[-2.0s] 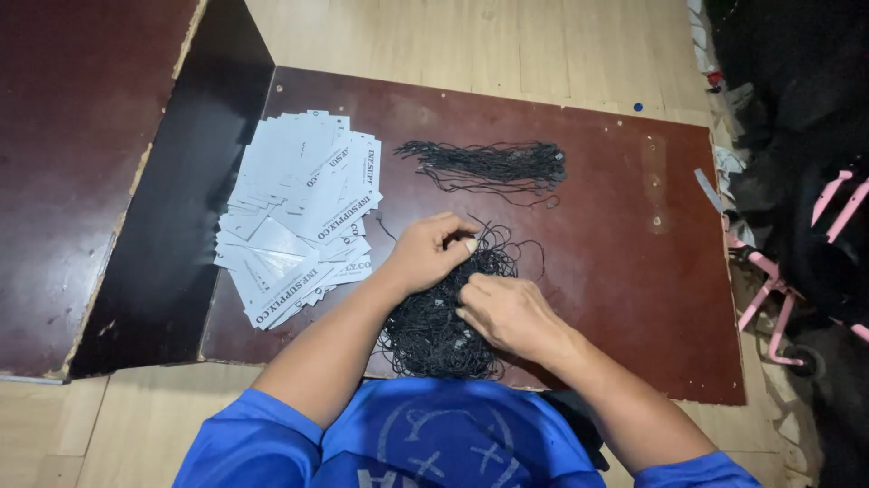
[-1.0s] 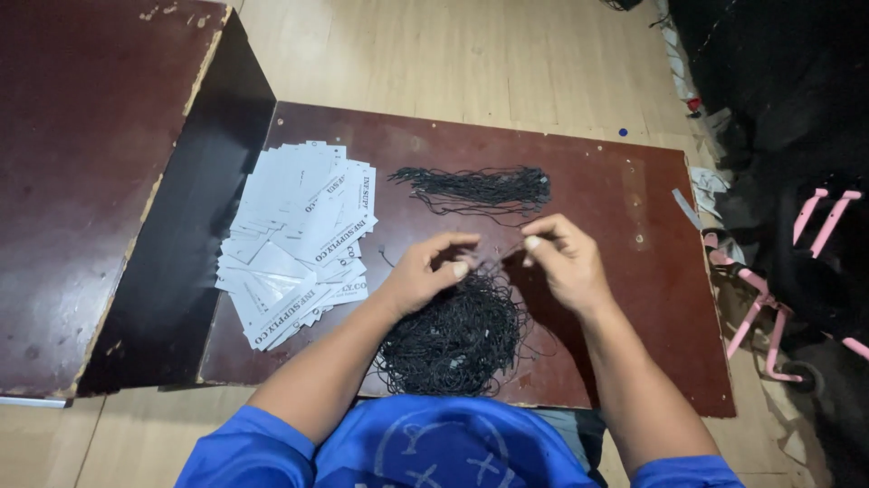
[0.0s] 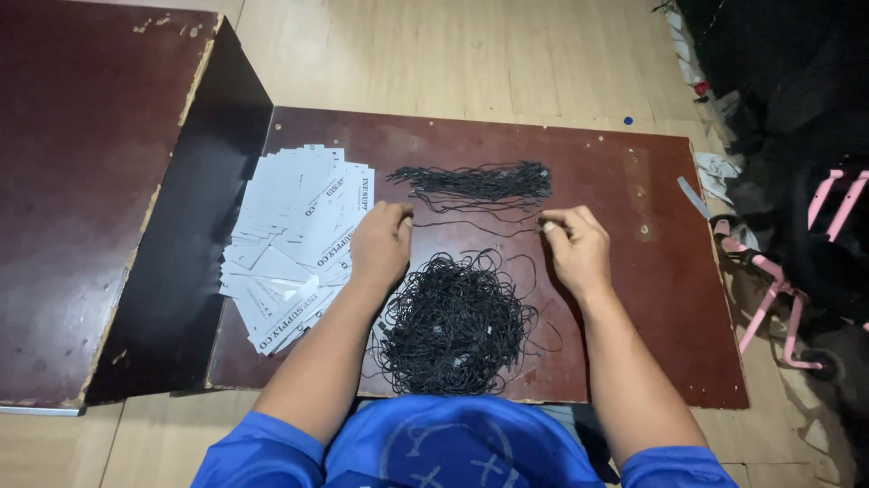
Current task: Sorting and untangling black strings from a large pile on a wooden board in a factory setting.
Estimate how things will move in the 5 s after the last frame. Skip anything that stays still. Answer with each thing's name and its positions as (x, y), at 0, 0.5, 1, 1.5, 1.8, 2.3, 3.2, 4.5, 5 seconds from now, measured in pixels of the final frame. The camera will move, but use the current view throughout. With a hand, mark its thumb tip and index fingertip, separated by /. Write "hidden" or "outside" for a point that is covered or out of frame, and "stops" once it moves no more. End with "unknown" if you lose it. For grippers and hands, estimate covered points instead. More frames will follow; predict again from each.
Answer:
left hand: (407, 219)/(409, 212) (412, 230)/(416, 233) (420, 231)/(428, 214) (467, 219)/(468, 209) (470, 225)/(469, 222) (456, 223)/(460, 211) (432, 231)/(435, 219) (444, 229)/(433, 203) (392, 211)/(406, 203)
right hand: (549, 226)/(544, 214) (552, 240)/(538, 234) (550, 235)/(540, 221) (548, 235)/(538, 226) (547, 236)/(538, 228) (547, 238)/(539, 227) (537, 237)/(540, 217) (527, 231)/(536, 210) (548, 240)/(535, 233)

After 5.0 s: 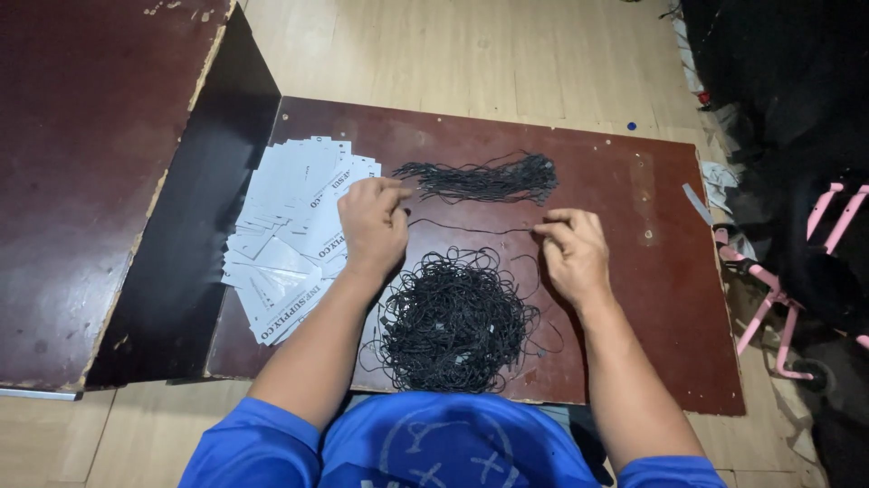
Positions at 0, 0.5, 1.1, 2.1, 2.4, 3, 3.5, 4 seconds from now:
left hand: (395, 206)/(409, 199) (410, 225)/(416, 218) (414, 223)/(411, 231) (459, 249)/(453, 221) (455, 236)/(452, 212) (451, 267)/(460, 259) (456, 252)/(464, 245) (473, 292)/(476, 271)
right hand: (550, 240)/(538, 233) (547, 239)/(539, 226) (542, 240)/(540, 221) (508, 245)/(510, 223) (516, 237)/(514, 215) (491, 286)/(485, 276) (434, 325)/(446, 322) (512, 252)/(508, 244)

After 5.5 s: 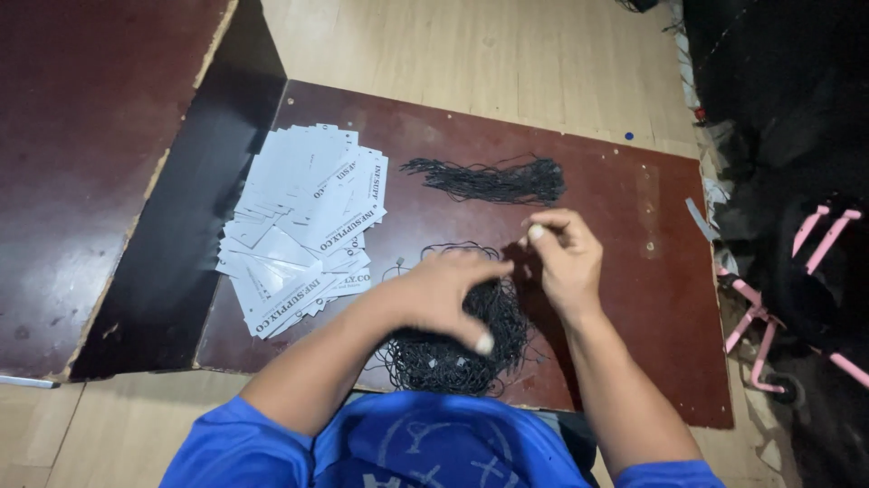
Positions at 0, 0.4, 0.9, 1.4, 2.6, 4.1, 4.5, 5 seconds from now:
tangled pile of black strings: (456, 327) (458, 307) (466, 305) (467, 305) (453, 294) (464, 297) (464, 310) (460, 307)
single black string: (508, 248) (520, 247) (521, 249) (507, 239) (503, 240) (502, 233) (507, 239) (514, 220)
left hand: (492, 349)/(512, 268) (466, 311)/(492, 265) (442, 373)/(485, 301) (450, 346)/(471, 274) (474, 352)/(500, 320) (460, 352)/(487, 296) (503, 285)/(495, 242) (474, 215)/(475, 216)
right hand: (536, 228)/(536, 220) (554, 221)/(556, 209) (553, 225)/(555, 213) (547, 225)/(547, 215) (541, 225)/(541, 216) (541, 226)/(542, 215) (535, 228)/(533, 222) (563, 215)/(567, 204)

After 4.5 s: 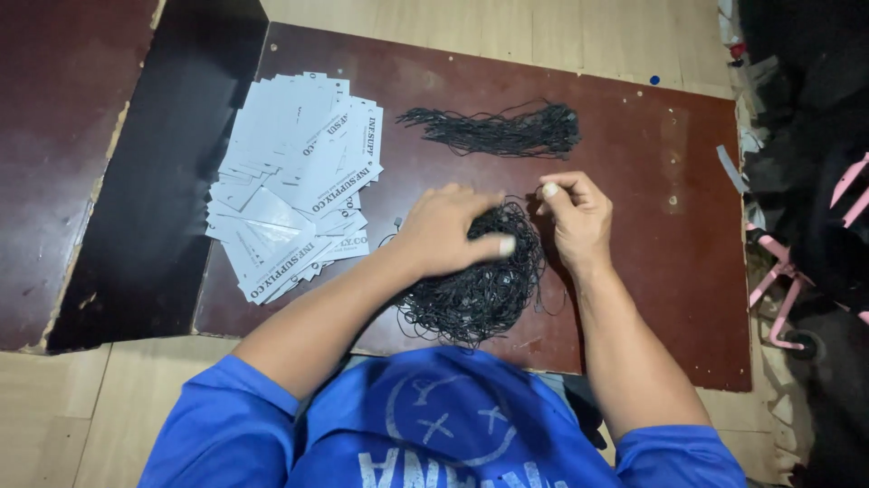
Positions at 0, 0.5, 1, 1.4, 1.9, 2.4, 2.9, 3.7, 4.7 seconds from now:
single black string: (516, 198) (524, 176) (499, 175) (495, 166) (497, 166) (498, 160) hidden hidden hidden
left hand: (511, 247)/(503, 201) (479, 172)/(481, 173) (446, 170)/(435, 174) (432, 154)/(433, 147) (433, 173)/(437, 164) (441, 176)/(435, 155) (448, 175)/(454, 159) (474, 214)/(482, 202) (503, 232)/(503, 225)
right hand: (547, 185)/(544, 178) (578, 170)/(583, 157) (561, 186)/(556, 176) (564, 181)/(564, 167) (559, 191)/(556, 181) (562, 192)/(564, 176) (550, 198)/(543, 183) (523, 210)/(513, 204) (519, 220)/(523, 216)

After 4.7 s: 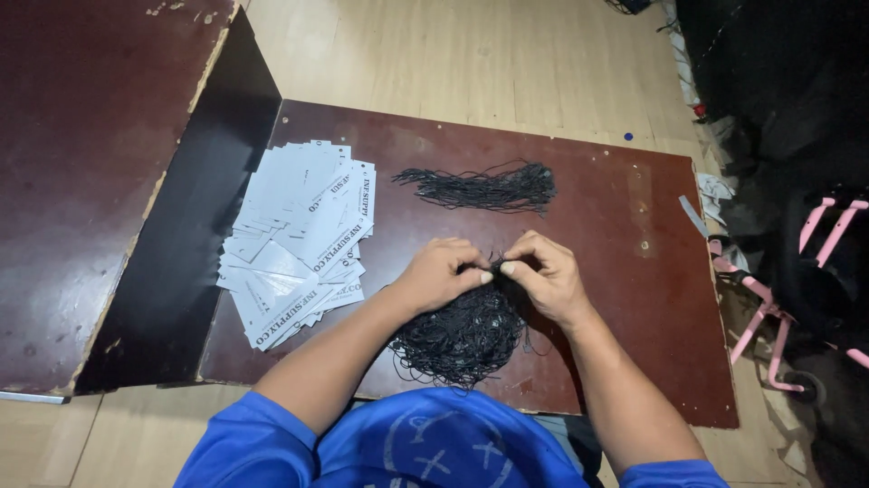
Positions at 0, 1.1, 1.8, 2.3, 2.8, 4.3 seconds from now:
single black string: hidden hidden (509, 254) (493, 216) (482, 220) (480, 210)
left hand: (489, 274)/(489, 268) (460, 242)/(460, 240) (510, 299)/(509, 297) (440, 224)/(436, 227) (411, 209)/(412, 202) (424, 225)/(425, 203)
right hand: (503, 263)/(506, 259) (508, 257)/(518, 254) (526, 240)/(525, 234) (558, 219)/(555, 214) (556, 226)/(552, 216) (539, 237)/(542, 222)

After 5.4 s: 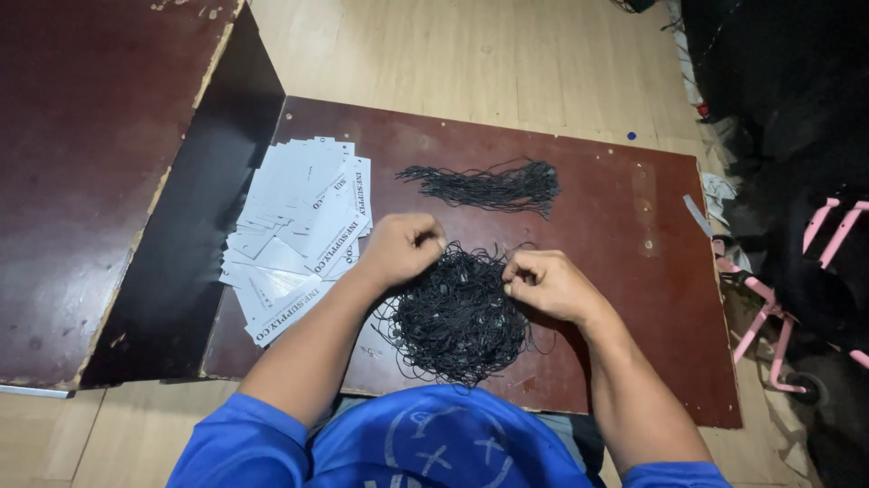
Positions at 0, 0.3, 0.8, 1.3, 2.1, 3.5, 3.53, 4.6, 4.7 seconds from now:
single black string: hidden hidden hidden (512, 264) (504, 260) (485, 221) (485, 221) (485, 211) (485, 210)
left hand: (444, 246)/(444, 244) (453, 269)/(453, 257) (497, 256)/(500, 246) (510, 279)/(514, 271) (499, 266)/(501, 278) (432, 218)/(421, 214) (429, 217)/(420, 212) (431, 225)/(422, 200) (432, 225)/(423, 199)
right hand: (509, 285)/(505, 280) (508, 289)/(511, 279) (519, 272)/(515, 261) (521, 261)/(514, 251) (509, 259)/(506, 256) (546, 231)/(544, 224) (549, 230)/(546, 222) (545, 241)/(543, 226) (543, 240)/(543, 224)

